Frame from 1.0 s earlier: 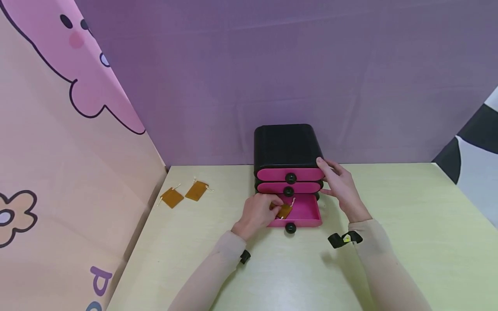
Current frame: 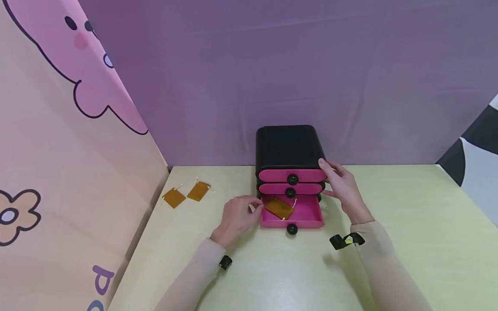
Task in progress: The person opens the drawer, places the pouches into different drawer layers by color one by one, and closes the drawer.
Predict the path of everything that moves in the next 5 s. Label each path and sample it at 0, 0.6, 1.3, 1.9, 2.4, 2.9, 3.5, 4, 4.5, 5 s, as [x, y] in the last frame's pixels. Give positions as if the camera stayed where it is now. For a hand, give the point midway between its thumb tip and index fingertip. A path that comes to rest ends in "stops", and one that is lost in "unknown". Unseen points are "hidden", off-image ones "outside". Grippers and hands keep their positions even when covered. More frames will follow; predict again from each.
mustard drawstring pouch: [198, 191] [198, 191] [198, 191] [198, 191] [198, 191] [201, 189] [201, 191] [202, 191] [206, 192] [212, 195]
left hand: [271, 205] [257, 202] [241, 198] [228, 195] [216, 193] [210, 192] [209, 195] [210, 194] [214, 193] [220, 197]

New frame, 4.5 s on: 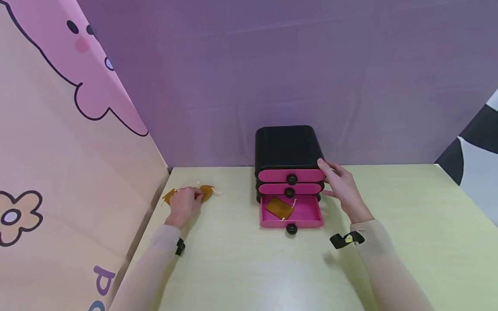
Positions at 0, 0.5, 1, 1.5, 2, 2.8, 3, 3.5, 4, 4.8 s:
mustard drawstring pouch: [205, 192] [212, 195] [219, 198] [227, 201] [241, 204] [258, 206] [262, 205] [264, 207] [268, 207] [273, 206]
left hand: [214, 194] [220, 198] [227, 201] [235, 204] [248, 208] [264, 209] [266, 209] [269, 211] [273, 210] [277, 208]

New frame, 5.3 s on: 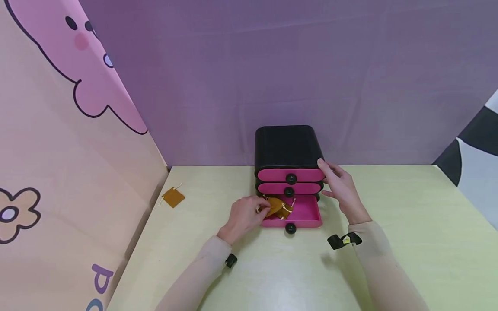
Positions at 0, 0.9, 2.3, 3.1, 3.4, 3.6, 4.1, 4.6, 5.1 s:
left hand: [278, 206] [283, 204] [280, 205] [265, 205] [257, 206] [252, 206] [239, 202] [230, 202] [217, 202]

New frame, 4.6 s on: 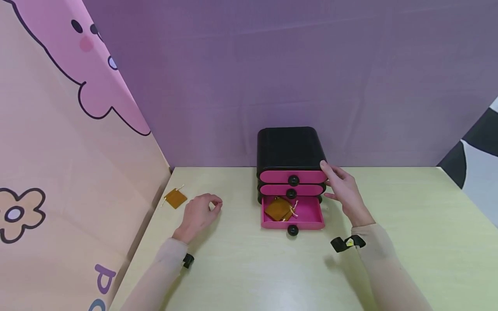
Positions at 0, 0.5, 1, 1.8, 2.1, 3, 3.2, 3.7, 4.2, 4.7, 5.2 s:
mustard drawstring pouch: [176, 198] [176, 198] [176, 198] [177, 199] [177, 198] [179, 201] [179, 200] [181, 202] [183, 204] [186, 205] [188, 207]
left hand: [232, 203] [219, 203] [200, 202] [184, 201] [186, 202] [187, 204] [188, 204] [189, 205] [191, 206] [192, 207] [194, 210]

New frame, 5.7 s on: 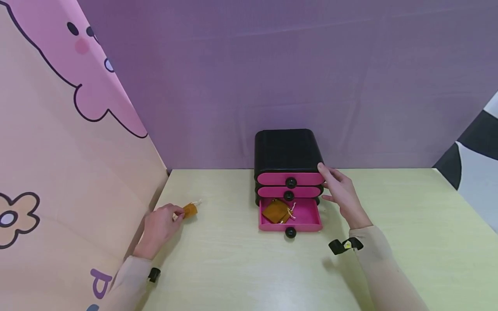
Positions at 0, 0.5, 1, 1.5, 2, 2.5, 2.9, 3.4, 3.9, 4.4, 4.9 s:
mustard drawstring pouch: [189, 210] [194, 212] [202, 214] [209, 214] [218, 214] [227, 213] [236, 211] [251, 214] [268, 212] [274, 211] [277, 211]
left hand: [196, 214] [201, 214] [207, 216] [215, 217] [223, 217] [232, 214] [241, 213] [256, 214] [269, 213] [276, 211] [281, 210]

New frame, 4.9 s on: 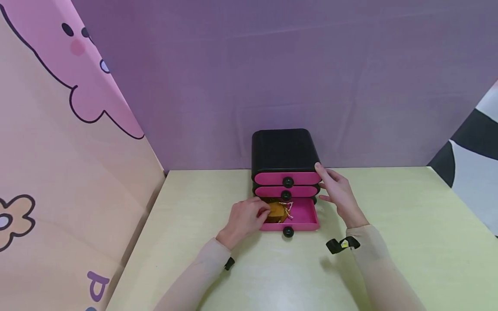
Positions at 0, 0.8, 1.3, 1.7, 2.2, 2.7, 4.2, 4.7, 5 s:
left hand: [279, 209] [277, 210] [287, 215] [294, 224] [298, 231] [296, 232] [295, 221] [296, 217] [296, 216]

